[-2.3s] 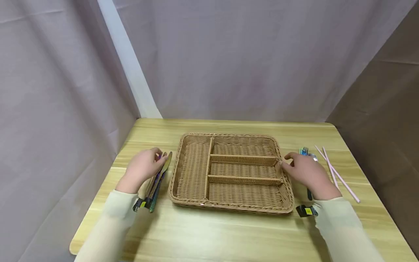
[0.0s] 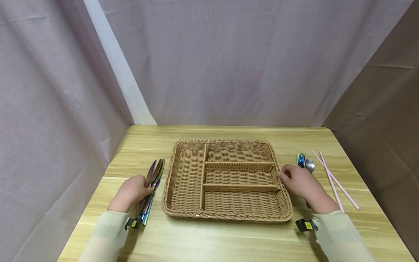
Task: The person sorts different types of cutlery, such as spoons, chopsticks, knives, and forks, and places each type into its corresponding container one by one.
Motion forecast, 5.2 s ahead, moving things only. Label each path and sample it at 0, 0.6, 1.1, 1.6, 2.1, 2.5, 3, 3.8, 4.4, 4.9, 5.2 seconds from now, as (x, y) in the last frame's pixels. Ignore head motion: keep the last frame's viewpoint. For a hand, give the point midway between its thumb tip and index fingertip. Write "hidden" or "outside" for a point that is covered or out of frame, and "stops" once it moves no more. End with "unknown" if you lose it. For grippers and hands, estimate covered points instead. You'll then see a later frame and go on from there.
copper table knife: (151, 185) (153, 182) (159, 170) (171, 163) (183, 166) (184, 167) (184, 171) (187, 174) stops
left hand: (155, 190) (157, 185) (162, 174) (175, 167) (190, 170) (191, 171) (193, 172) (193, 173) (195, 175) stops

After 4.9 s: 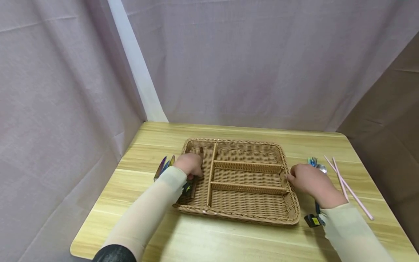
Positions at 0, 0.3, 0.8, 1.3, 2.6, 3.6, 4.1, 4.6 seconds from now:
copper table knife: (198, 173) (198, 174) (196, 175) (206, 173) stops
gold table knife: (172, 160) (172, 160) (172, 160) (172, 160) (172, 160) (173, 181) stops
left hand: (205, 173) (204, 174) (205, 174) (209, 166) (173, 171) (167, 189) (168, 189) (169, 185)

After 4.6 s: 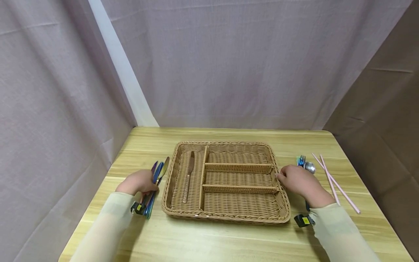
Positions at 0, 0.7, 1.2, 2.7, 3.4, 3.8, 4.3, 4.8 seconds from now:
gold table knife: (158, 183) (157, 181) (158, 180) (187, 173) (191, 176) (192, 177) stops
left hand: (161, 190) (164, 188) (164, 185) (192, 175) (197, 179) (200, 181) stops

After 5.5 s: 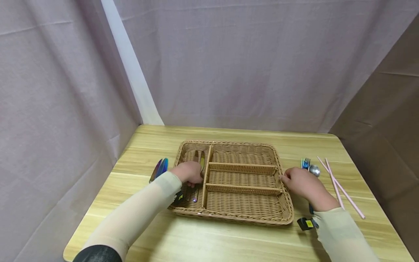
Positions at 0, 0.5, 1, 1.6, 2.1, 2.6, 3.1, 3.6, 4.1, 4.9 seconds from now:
purple table knife: (155, 171) (155, 171) (155, 171) (155, 171) (155, 171) (155, 171) (153, 185) (152, 185) (152, 183) (154, 182)
left hand: (204, 181) (203, 181) (205, 181) (202, 170) (185, 159) (163, 175) (157, 187) stops

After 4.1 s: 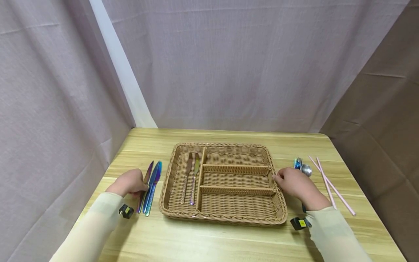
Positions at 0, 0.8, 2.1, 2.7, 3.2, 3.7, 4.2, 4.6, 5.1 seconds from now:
purple table knife: (145, 186) (146, 185) (168, 165) (180, 170) (184, 174) (186, 176) (188, 177) (189, 176) (191, 177)
left hand: (152, 190) (153, 190) (172, 168) (185, 173) (190, 176) (194, 177) (196, 178) stops

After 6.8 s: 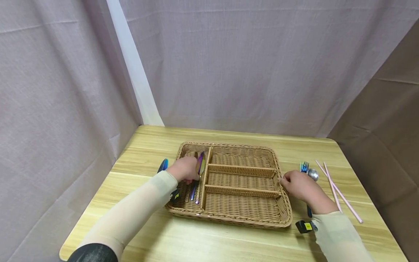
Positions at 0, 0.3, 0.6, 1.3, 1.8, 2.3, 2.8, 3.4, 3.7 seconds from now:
blue table knife: (162, 165) (162, 165) (162, 165) (162, 165) (162, 165) (156, 184) stops
left hand: (203, 178) (201, 170) (196, 164) (172, 163) (165, 179) (162, 184) stops

